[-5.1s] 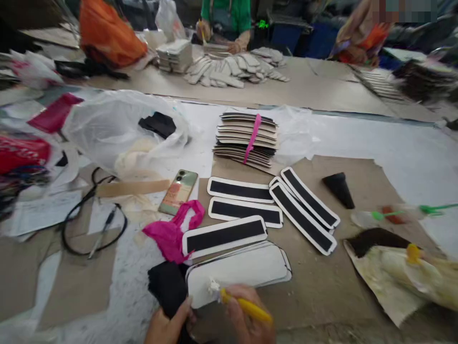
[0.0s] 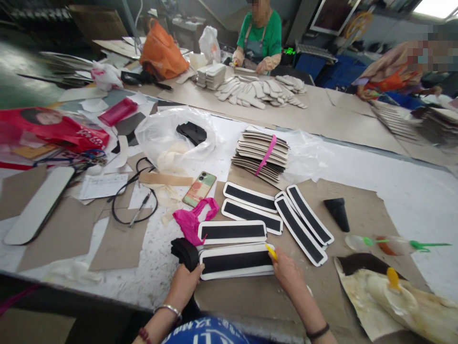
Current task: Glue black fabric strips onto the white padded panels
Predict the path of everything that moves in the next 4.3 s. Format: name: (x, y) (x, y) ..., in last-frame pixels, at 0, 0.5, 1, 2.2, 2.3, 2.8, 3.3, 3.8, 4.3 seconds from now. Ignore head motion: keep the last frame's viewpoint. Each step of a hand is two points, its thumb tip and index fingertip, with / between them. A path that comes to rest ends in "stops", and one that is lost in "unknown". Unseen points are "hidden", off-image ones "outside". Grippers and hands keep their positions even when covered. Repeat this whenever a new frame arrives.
yellow-handled glue brush: (274, 255) (272, 254) (291, 262) (273, 258) (273, 258) (277, 257) (233, 297) stops
right hand: (274, 257)/(274, 258) (271, 255)/(273, 258) (287, 259)/(283, 261) (265, 257)/(265, 257) (265, 256)/(265, 257) (272, 257)/(271, 257) (232, 282)/(220, 266) stops

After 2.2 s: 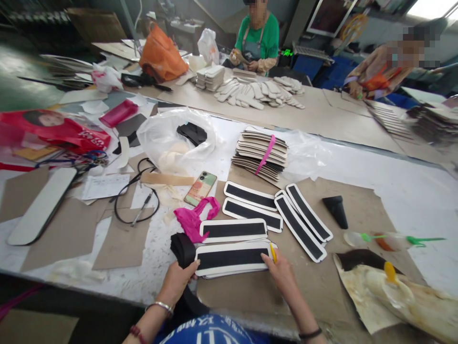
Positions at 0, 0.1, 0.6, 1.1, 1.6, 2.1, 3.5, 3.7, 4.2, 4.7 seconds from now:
yellow-handled glue brush: (274, 255) (274, 255) (278, 254) (235, 294) (235, 294) (235, 294) (272, 259) (271, 254) (274, 252) (276, 262)
right hand: (266, 254)/(266, 254) (266, 254)/(266, 254) (273, 254)/(272, 254) (234, 279)/(222, 263) (230, 279)/(220, 265) (231, 279)/(219, 265) (278, 257)/(269, 248) (275, 253)/(267, 249) (273, 251)/(271, 251) (271, 264)/(270, 265)

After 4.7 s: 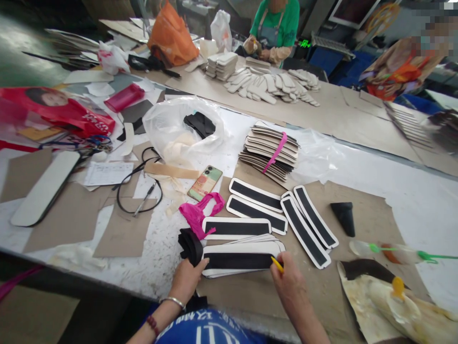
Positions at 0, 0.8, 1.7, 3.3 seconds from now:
yellow-handled glue brush: (279, 267) (270, 255) (285, 261) (306, 279)
white padded panel: (242, 258) (239, 257) (240, 258) (253, 258)
black fabric strip: (240, 261) (239, 257) (240, 258) (253, 258)
left hand: (206, 259)/(203, 269) (207, 259)/(201, 272) (207, 257)/(201, 267) (213, 242)/(211, 254)
right hand: (274, 267)/(272, 268) (274, 257)/(269, 254) (281, 255)/(279, 258) (298, 259)/(297, 265)

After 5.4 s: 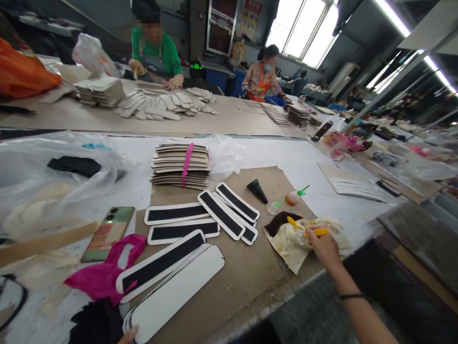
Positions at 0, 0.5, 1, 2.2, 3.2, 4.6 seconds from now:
yellow-handled glue brush: (309, 230) (302, 233) (233, 271) (206, 276) (173, 318) (121, 326)
bunch of black fabric strips: hidden (97, 331) (103, 324) (104, 326) (109, 325) outside
right hand: (307, 228)/(308, 231) (299, 231)/(301, 236) (230, 270)/(229, 266) (199, 276)/(201, 272) (170, 320)/(167, 311) outside/(115, 338)

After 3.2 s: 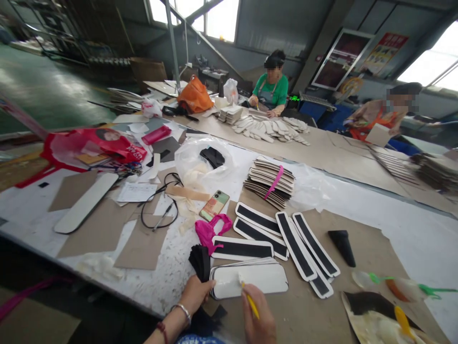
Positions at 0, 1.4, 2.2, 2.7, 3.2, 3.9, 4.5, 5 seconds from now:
yellow-handled glue brush: (250, 298) (239, 271) (271, 273) (232, 273) (226, 274) (283, 279) (279, 275) (287, 275)
bunch of black fabric strips: (201, 265) (210, 275) (194, 272) (196, 270) (199, 268) stops
black fabric strip: hidden (225, 259) (258, 266) (227, 283) (225, 281) (248, 280) stops
left hand: (215, 278)/(211, 290) (230, 283)/(229, 291) (213, 272)/(211, 273) unknown
right hand: (248, 297)/(246, 288) (222, 266)/(230, 275) (256, 263)/(260, 271) (228, 276)/(229, 282) (228, 273)/(228, 276) (282, 279)/(281, 281) (277, 275)/(278, 279) (284, 275)/(285, 279)

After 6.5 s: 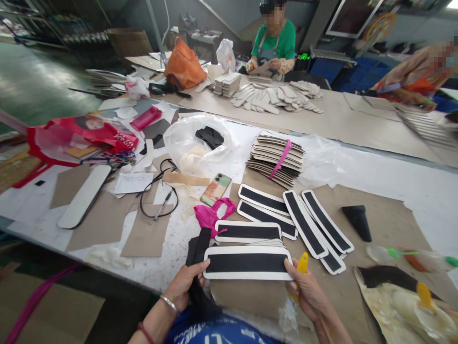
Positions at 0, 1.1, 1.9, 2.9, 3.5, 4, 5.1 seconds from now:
yellow-handled glue brush: (299, 275) (297, 276) (304, 258) (250, 270) (280, 274) (256, 283) (298, 274)
white padded panel: (248, 263) (245, 265) (248, 222) stops
black fabric strip: (248, 263) (244, 266) (248, 222) stops
left hand: (211, 259)/(199, 276) (211, 258)/(213, 254) (211, 255)/(208, 253) (218, 266)/(215, 276) (217, 267)/(214, 278) (218, 268)/(215, 278) (212, 262)/(208, 269)
right hand: (285, 259)/(292, 270) (281, 263)/(287, 275) (290, 244)/(287, 250) (248, 265)/(247, 267) (274, 271)/(270, 266) (252, 277)/(247, 276) (289, 262)/(288, 268)

